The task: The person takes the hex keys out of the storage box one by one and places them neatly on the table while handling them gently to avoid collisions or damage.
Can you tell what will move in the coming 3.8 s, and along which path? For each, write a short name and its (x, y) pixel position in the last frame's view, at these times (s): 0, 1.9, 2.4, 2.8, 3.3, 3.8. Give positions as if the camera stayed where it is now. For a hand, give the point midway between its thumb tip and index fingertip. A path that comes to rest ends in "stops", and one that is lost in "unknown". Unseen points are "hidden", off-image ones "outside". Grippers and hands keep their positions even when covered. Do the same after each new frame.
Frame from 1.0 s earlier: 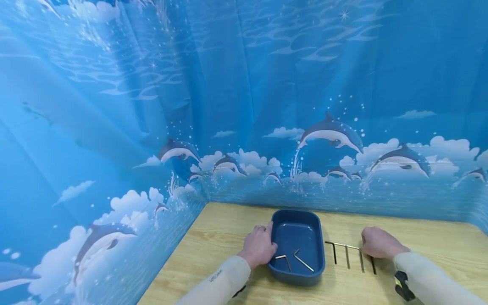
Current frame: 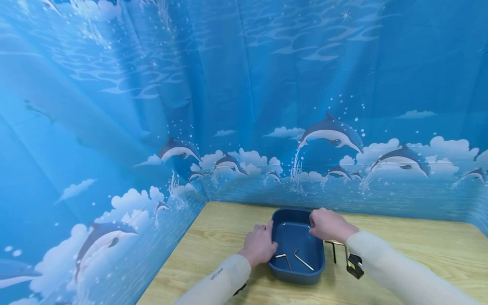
silver hex key: (303, 262) (304, 262) (304, 261) (304, 260) (304, 256) (311, 250)
right hand: (315, 231) (293, 250) (292, 250) (292, 247) (290, 242) (299, 237)

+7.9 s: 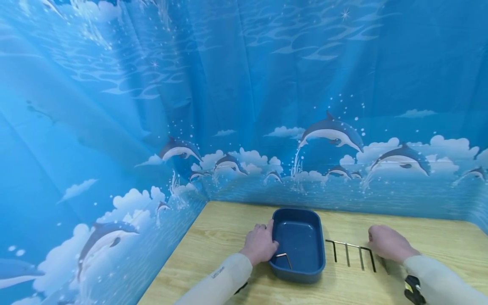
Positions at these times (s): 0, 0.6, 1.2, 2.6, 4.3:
right hand: (372, 245) (332, 236) (300, 238) unknown

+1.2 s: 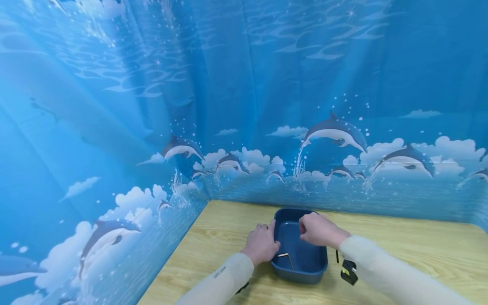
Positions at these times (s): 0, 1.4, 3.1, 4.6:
silver hex key: (289, 258) hidden (297, 258) (337, 235)

